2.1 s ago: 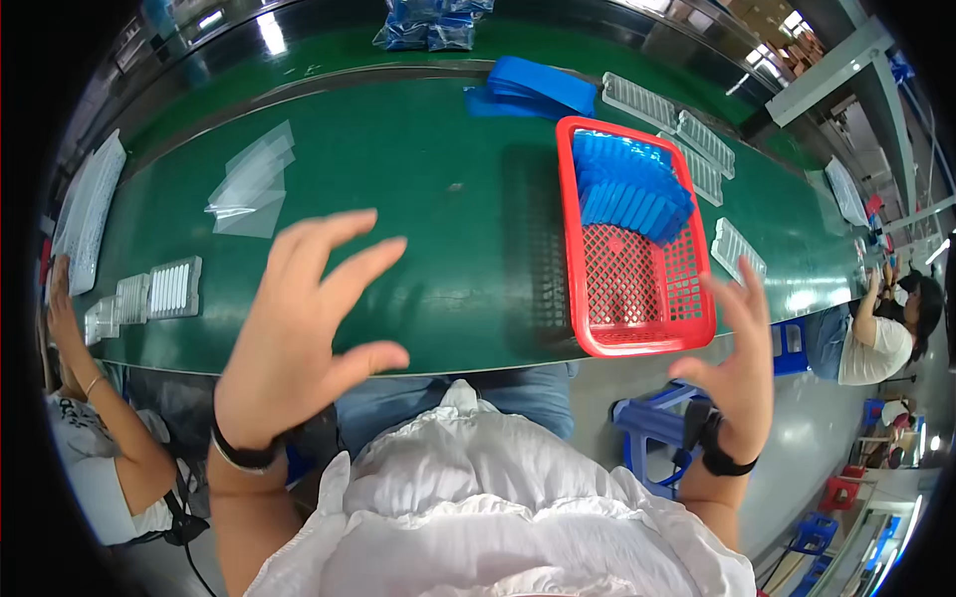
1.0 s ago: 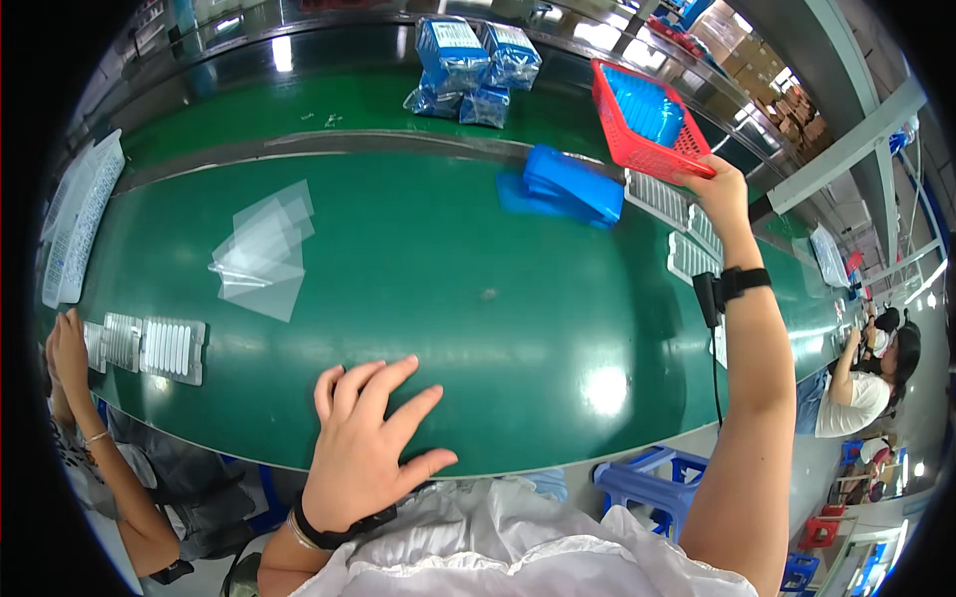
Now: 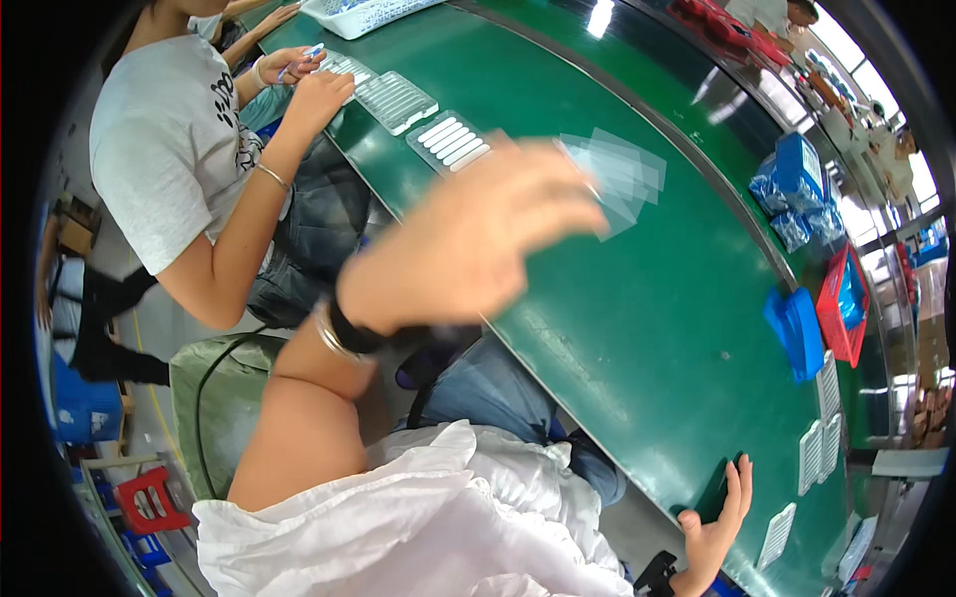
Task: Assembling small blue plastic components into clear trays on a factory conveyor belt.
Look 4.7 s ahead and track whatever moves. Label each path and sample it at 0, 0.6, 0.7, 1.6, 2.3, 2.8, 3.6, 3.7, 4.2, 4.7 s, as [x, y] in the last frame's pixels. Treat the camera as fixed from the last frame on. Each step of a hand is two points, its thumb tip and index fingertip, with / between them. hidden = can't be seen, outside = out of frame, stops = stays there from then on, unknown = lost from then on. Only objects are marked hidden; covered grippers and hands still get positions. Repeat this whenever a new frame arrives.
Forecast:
clear grooved plastic tray: [450, 143] [479, 186] [528, 243] [679, 420] stops
blue film sheet: hidden hidden hidden [800, 317] [714, 398] [639, 416] [689, 225] [724, 208] [806, 448] [708, 450]
left hand: [506, 252]/[594, 217] [437, 185]/[501, 157] [481, 239]/[555, 216] [650, 425]/[712, 378] [700, 397]/[723, 380] [684, 371]/[722, 362] [719, 209]/[710, 196] [663, 181]/[661, 172] [649, 177]/[661, 131] [614, 417]/[711, 344]
right hand: [672, 512]/[732, 461] [760, 537]/[801, 522] [767, 530]/[811, 515] [807, 343]/[814, 332] [742, 409]/[755, 397] [693, 376]/[714, 372] [736, 216]/[755, 234] [769, 219]/[781, 239] [835, 493]/[838, 504] [727, 477]/[733, 478]

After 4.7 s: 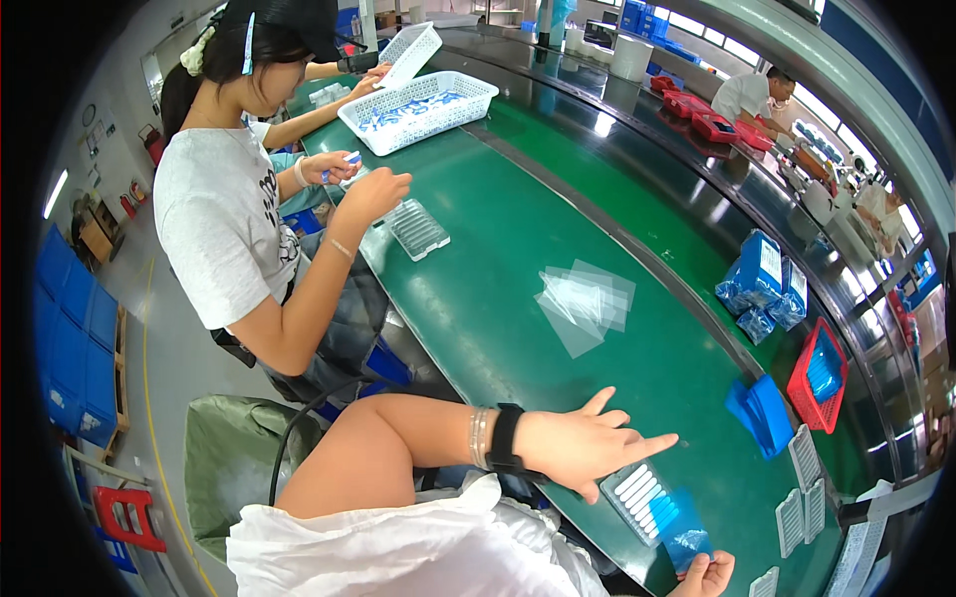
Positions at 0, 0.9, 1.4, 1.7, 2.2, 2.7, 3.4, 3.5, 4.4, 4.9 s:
blue film sheet: [681, 530] [747, 542] [747, 541] [730, 548] [711, 549] [716, 555] [631, 513] [628, 502] [652, 502] [650, 506]
left hand: [586, 497]/[669, 436] [541, 436]/[563, 398] [540, 433]/[562, 394] [537, 421]/[552, 391] [519, 379]/[522, 375] [590, 460]/[628, 411] [580, 478]/[644, 436] [570, 444]/[628, 414] [586, 491]/[598, 489] [584, 494]/[589, 493]
right hand: [701, 552]/[706, 552] [748, 574]/[742, 582] [746, 578]/[744, 580] [730, 572]/[728, 572] [723, 563]/[719, 568] [714, 578]/[711, 585] [678, 528]/[684, 533] [661, 510]/[669, 514] [688, 517]/[693, 520] [685, 520]/[691, 526]

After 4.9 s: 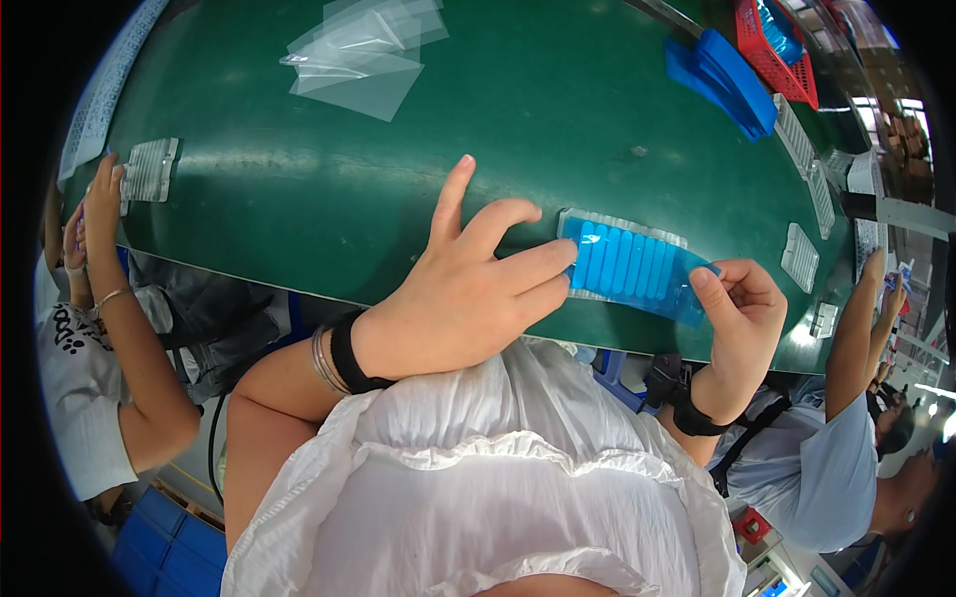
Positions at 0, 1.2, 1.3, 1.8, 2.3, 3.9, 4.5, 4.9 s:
blue film sheet: [636, 269] [619, 256] [616, 260] [616, 264] [620, 275] [636, 67] [606, 83] [601, 105]
left hand: [536, 293]/[542, 288] [532, 289]/[544, 289] [529, 287]/[542, 285] [520, 292]/[540, 285] [522, 274]/[543, 211] [555, 284]/[572, 237] [537, 287]/[555, 237] [534, 287]/[552, 237]
right hand: [694, 270]/[704, 274] [607, 276]/[612, 271] [644, 274]/[648, 274] [683, 291]/[688, 289] [707, 330]/[737, 341] [656, 96]/[661, 31] [640, 97]/[651, 65] [658, 103]/[662, 99]

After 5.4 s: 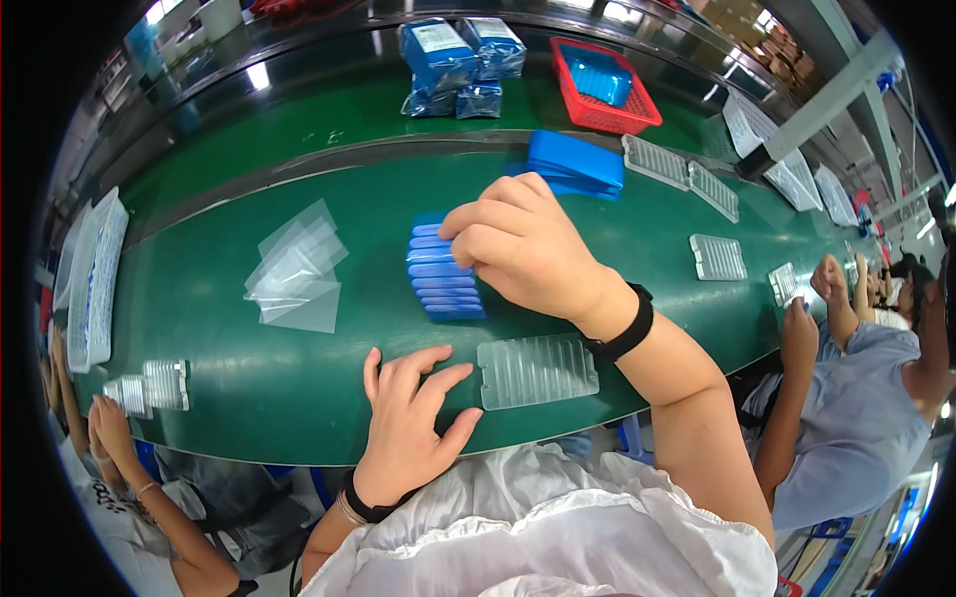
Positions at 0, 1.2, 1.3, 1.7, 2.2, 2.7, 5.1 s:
blue film sheet: [444, 269] [438, 357] [430, 359] [468, 272] [468, 249] [467, 258] [477, 256]
left hand: [474, 415]/[467, 373] [435, 374]/[400, 336] [426, 372]/[386, 333] [368, 369]/[351, 329] [366, 381]/[367, 347] [381, 387]/[382, 360] [460, 403]/[460, 394]
right hand: [480, 256]/[473, 257] [467, 328]/[432, 335] [466, 322]/[428, 328] [476, 266]/[455, 243] [490, 245]/[478, 221] [489, 246]/[478, 224] unknown

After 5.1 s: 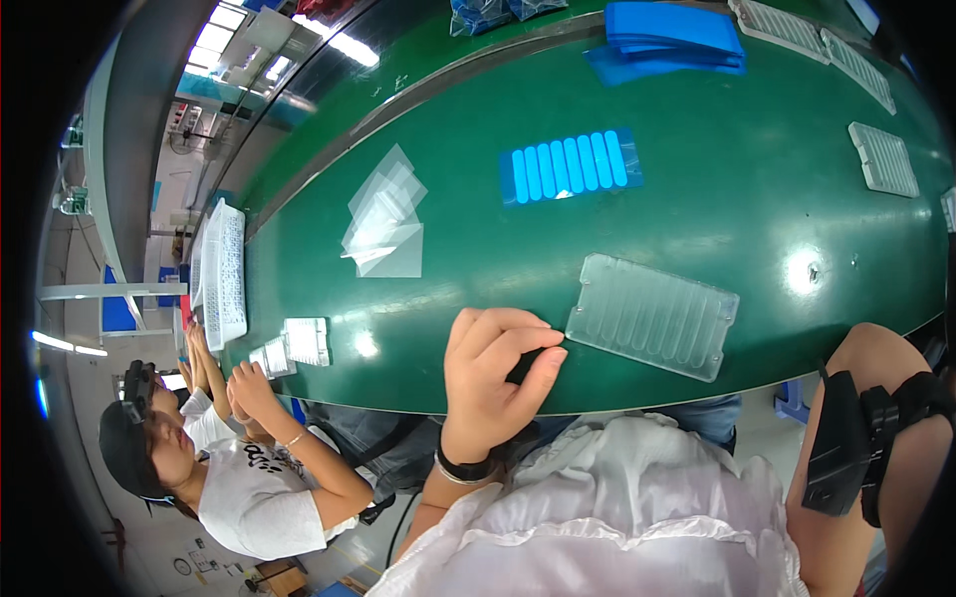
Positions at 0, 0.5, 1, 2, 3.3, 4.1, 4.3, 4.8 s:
clear grooved plastic tray: [651, 316] [651, 316] [651, 316] [651, 316] [651, 316] [650, 305] [643, 304] [614, 308]
left hand: [562, 346]/[559, 336] [556, 348]/[556, 338] [561, 347]/[557, 340] [579, 353]/[573, 346] [591, 371]/[586, 357] [589, 369]/[584, 354] [584, 369]/[578, 357] [544, 359]/[540, 350]

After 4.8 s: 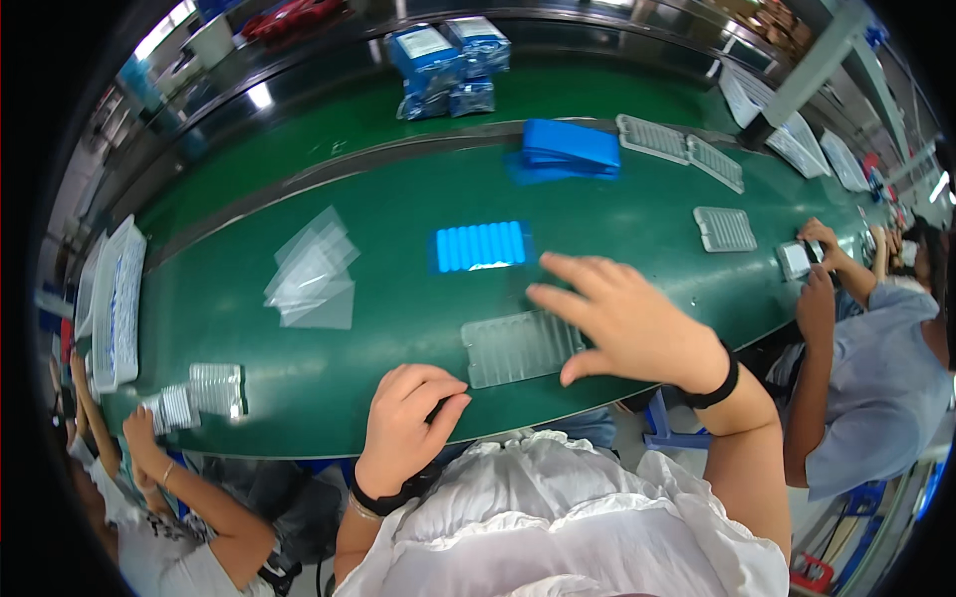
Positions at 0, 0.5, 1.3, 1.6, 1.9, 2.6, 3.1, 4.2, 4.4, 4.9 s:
clear grooved plastic tray: [523, 348] [627, 327] [592, 276] [519, 382] [453, 363] [243, 263] [236, 272] stops
clear grooved plastic tray: [795, 260] [795, 260] [795, 260] [795, 260] [795, 260] [795, 260] [727, 296] [528, 341] stops
blue film sheet: hidden hidden hidden hidden hidden hidden hidden [571, 135] [574, 135] [459, 319]
left hand: [462, 398]/[460, 389] [468, 397]/[463, 388] [436, 397]/[427, 380] [498, 418]/[474, 350] [435, 396]/[424, 327] [212, 311]/[206, 271] [299, 411]/[277, 370] [504, 392]/[465, 304] [504, 388]/[458, 298] [456, 339]/[435, 305]
right hand: [570, 373]/[543, 284] [656, 363]/[648, 288] [648, 305]/[607, 220] [562, 401]/[517, 336] [580, 424]/[610, 297] [766, 321]/[756, 265] [734, 306]/[708, 273] [597, 146]/[597, 130] [602, 146]/[603, 132] [520, 307]/[511, 258]

